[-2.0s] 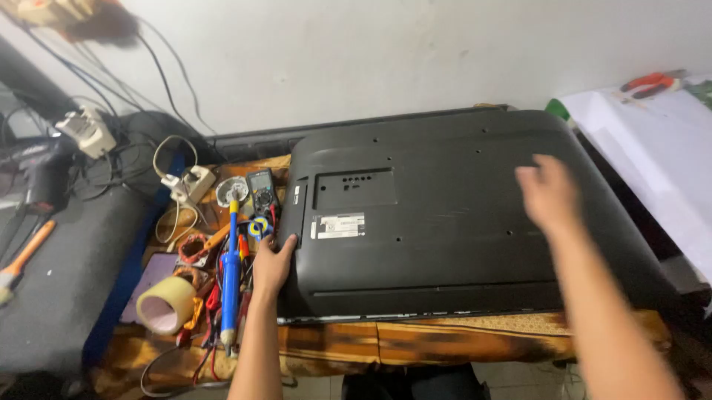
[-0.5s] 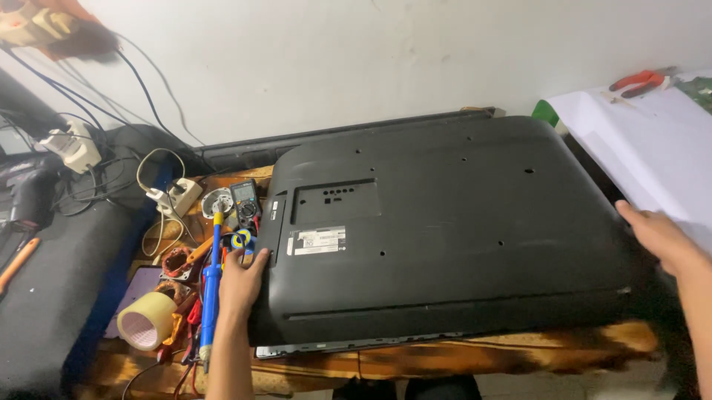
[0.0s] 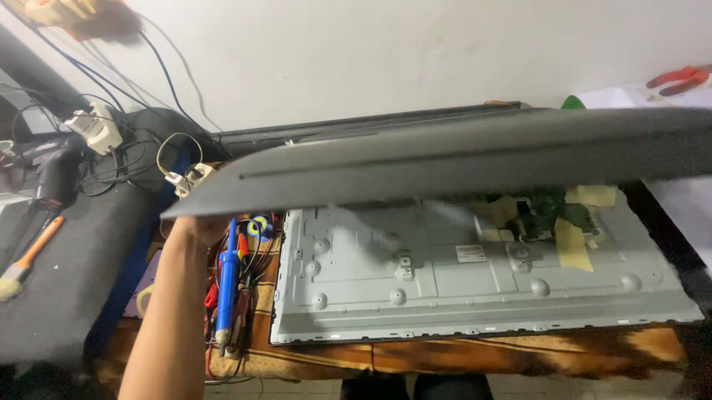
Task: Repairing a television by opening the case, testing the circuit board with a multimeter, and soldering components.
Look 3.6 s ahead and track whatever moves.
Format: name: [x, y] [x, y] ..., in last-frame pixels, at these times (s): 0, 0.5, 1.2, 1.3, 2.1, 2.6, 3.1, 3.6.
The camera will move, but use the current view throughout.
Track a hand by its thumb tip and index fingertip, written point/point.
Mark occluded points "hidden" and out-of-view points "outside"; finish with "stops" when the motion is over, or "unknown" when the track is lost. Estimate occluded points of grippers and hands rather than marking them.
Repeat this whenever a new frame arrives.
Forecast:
black TV back cover: [456, 156] [413, 79] [417, 65] [412, 67] [421, 153] stops
left hand: [231, 180]/[241, 176] [233, 109]/[224, 114] [236, 62]/[236, 63] [240, 60]/[243, 63] [351, 182]/[335, 157] [393, 299]/[375, 268] [390, 298]/[375, 271] [389, 297]/[375, 275]

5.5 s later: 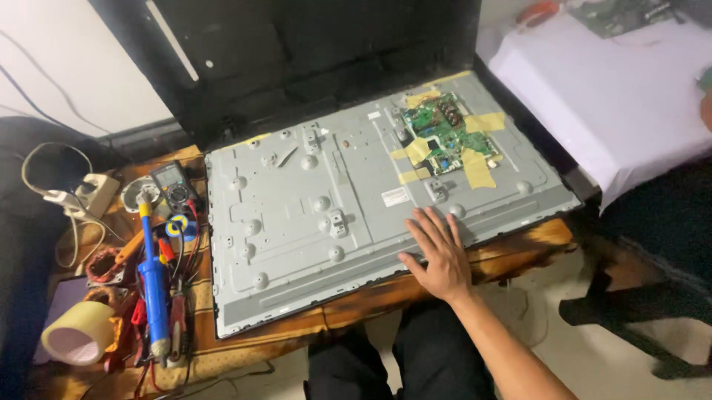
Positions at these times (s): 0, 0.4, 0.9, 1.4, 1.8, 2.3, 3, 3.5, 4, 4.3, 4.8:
blue desoldering pump: [152, 283] [152, 283] [145, 255] [291, 198] [301, 203] stops
orange-handled flat brush: [129, 247] [129, 247] [129, 247] [129, 247] [129, 247] [129, 247] [139, 216] [103, 193] [248, 184] [240, 183] [240, 183]
black digital multimeter: [175, 186] [175, 186] [175, 186] [175, 186] [175, 186] [175, 186] [175, 186] [175, 186] [175, 186] [171, 172] [173, 148]

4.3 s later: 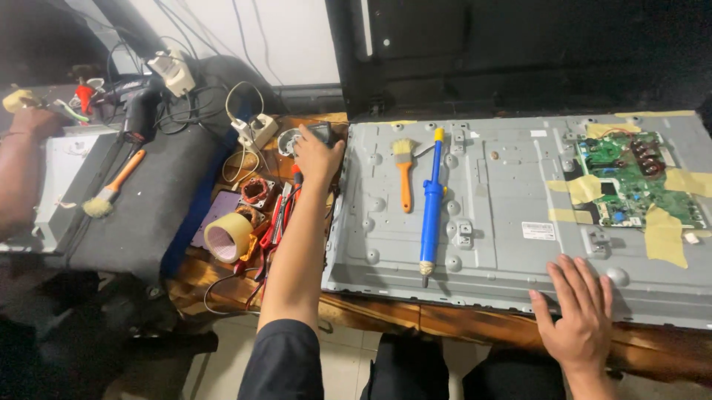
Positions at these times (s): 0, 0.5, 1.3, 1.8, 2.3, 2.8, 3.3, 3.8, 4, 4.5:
black digital multimeter: [320, 137] [335, 117] [381, 139] [383, 149] stops
red and black multimeter probe leads: [304, 228] [304, 228] [304, 228] [339, 206] [341, 212] [337, 209] [341, 215] [346, 223] [344, 229] [348, 243]
red and clear handled screwdriver: hidden hidden hidden hidden hidden hidden hidden hidden [315, 271] [317, 296]
left hand: [341, 141]/[299, 125] [348, 131]/[322, 107] [375, 157]/[366, 143] [321, 229]/[320, 223] [308, 246]/[297, 232] [287, 256]/[276, 250] [269, 250]/[256, 249] [310, 262]/[297, 252] [330, 269]/[315, 267] [348, 268]/[342, 280]
right hand: [535, 289]/[549, 265] [533, 289]/[547, 265] [518, 273]/[531, 253] [357, 206]/[352, 195] [360, 202]/[361, 203] [369, 183]/[367, 184] [397, 164]/[391, 166] [384, 169]/[401, 178] [385, 174]/[398, 179] [367, 267]/[370, 253]

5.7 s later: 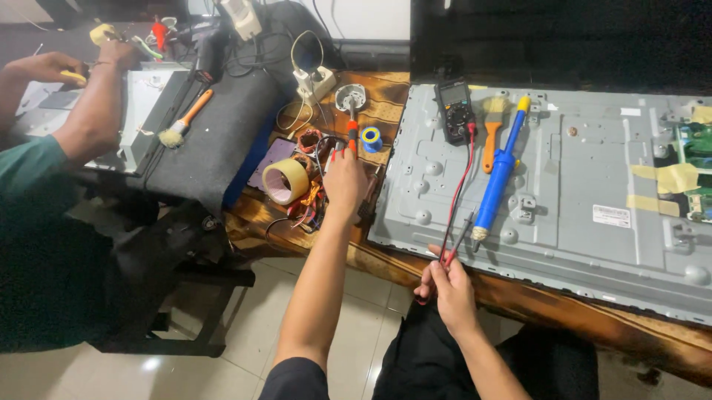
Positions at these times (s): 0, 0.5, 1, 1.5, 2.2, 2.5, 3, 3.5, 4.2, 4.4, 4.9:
red and black multimeter probe leads: [448, 250] [448, 249] [447, 251] [448, 254] [448, 255] [446, 254] [449, 256] [446, 260] [445, 260] [447, 258] [452, 219]
red utility knife and red tool bunch: [335, 153] [335, 153] [335, 153] [339, 155] [330, 127] [377, 94] [498, 136] [473, 174] stops
copper wire coil: [310, 198] [310, 198] [310, 198] [310, 198] [310, 198] [310, 198] [310, 198] [326, 193] [324, 160] [402, 137] [568, 153]
left hand: [358, 164]/[351, 159] [351, 157]/[348, 158] [320, 162]/[317, 160] [350, 162]/[343, 152] [326, 137]/[321, 134] [378, 104]/[374, 107] [497, 146]/[488, 132] [327, 188]/[312, 191] [332, 161]/[317, 154] [427, 161]/[414, 149] [595, 175]/[568, 141]
right hand: [434, 262]/[430, 248] [433, 262]/[429, 246] [433, 263]/[430, 247] [433, 264]/[430, 248] [433, 267]/[429, 250] [432, 268]/[428, 252] [437, 270]/[435, 253] [431, 272]/[432, 250] [429, 275]/[433, 252] [430, 275]/[431, 252] [427, 276]/[425, 275]

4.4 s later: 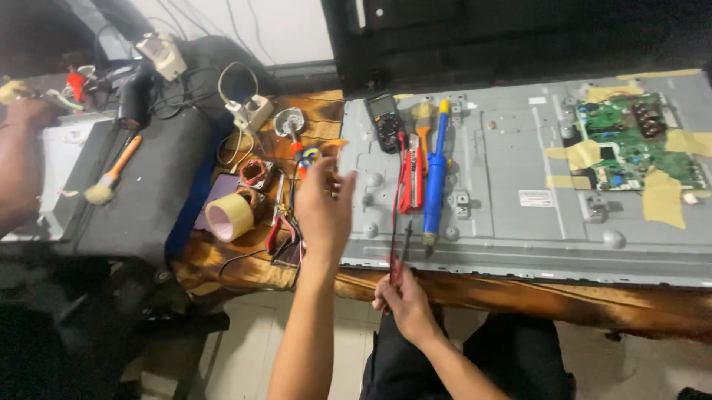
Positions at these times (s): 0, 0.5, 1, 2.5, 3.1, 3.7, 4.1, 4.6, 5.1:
red and black multimeter probe leads: [397, 261] [395, 223] [391, 265] [391, 263] [390, 266] [394, 263] [400, 276] [395, 264] [395, 264]
copper wire coil: [325, 153] [486, 143] [469, 148] stops
red-handled pliers: [283, 228] [283, 228] [283, 228] [283, 228] [265, 216] [271, 225] [271, 230] [368, 215] [386, 301]
metal tweezers: [280, 191] [280, 191] [280, 191] [280, 191] [280, 191] [278, 195] [265, 200] [366, 157] [362, 171]
left hand: [353, 173]/[339, 163] [511, 160]/[484, 132] [273, 228]/[264, 227] [331, 167]/[320, 163] [275, 215]/[272, 207] [278, 209]/[270, 215] [274, 228]/[273, 219] [364, 171]/[360, 169] [373, 253]/[380, 250]
right hand: [383, 281]/[383, 258] [381, 282]/[381, 282] [378, 282]/[381, 256] [380, 282]/[380, 258] [378, 284]/[378, 258] [382, 280]/[381, 257] [392, 299]/[406, 266] [406, 308]/[410, 274] [393, 307]/[388, 278]

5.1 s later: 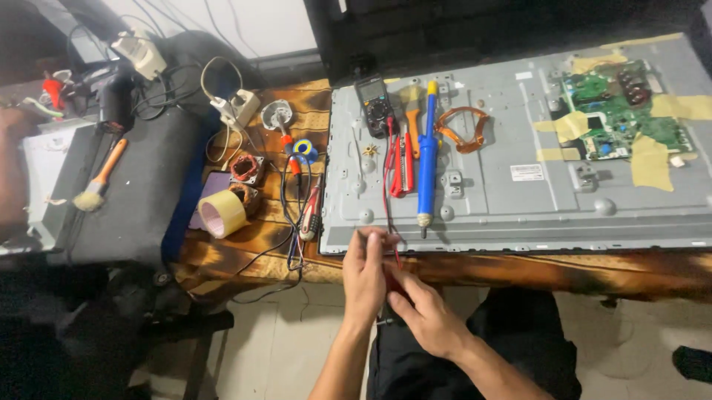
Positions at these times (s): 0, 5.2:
red-handled pliers: [389, 278] [473, 137]
left hand: [373, 235]/[379, 232] [345, 152]/[338, 156]
right hand: [396, 287]/[389, 260] [613, 384]/[582, 376]

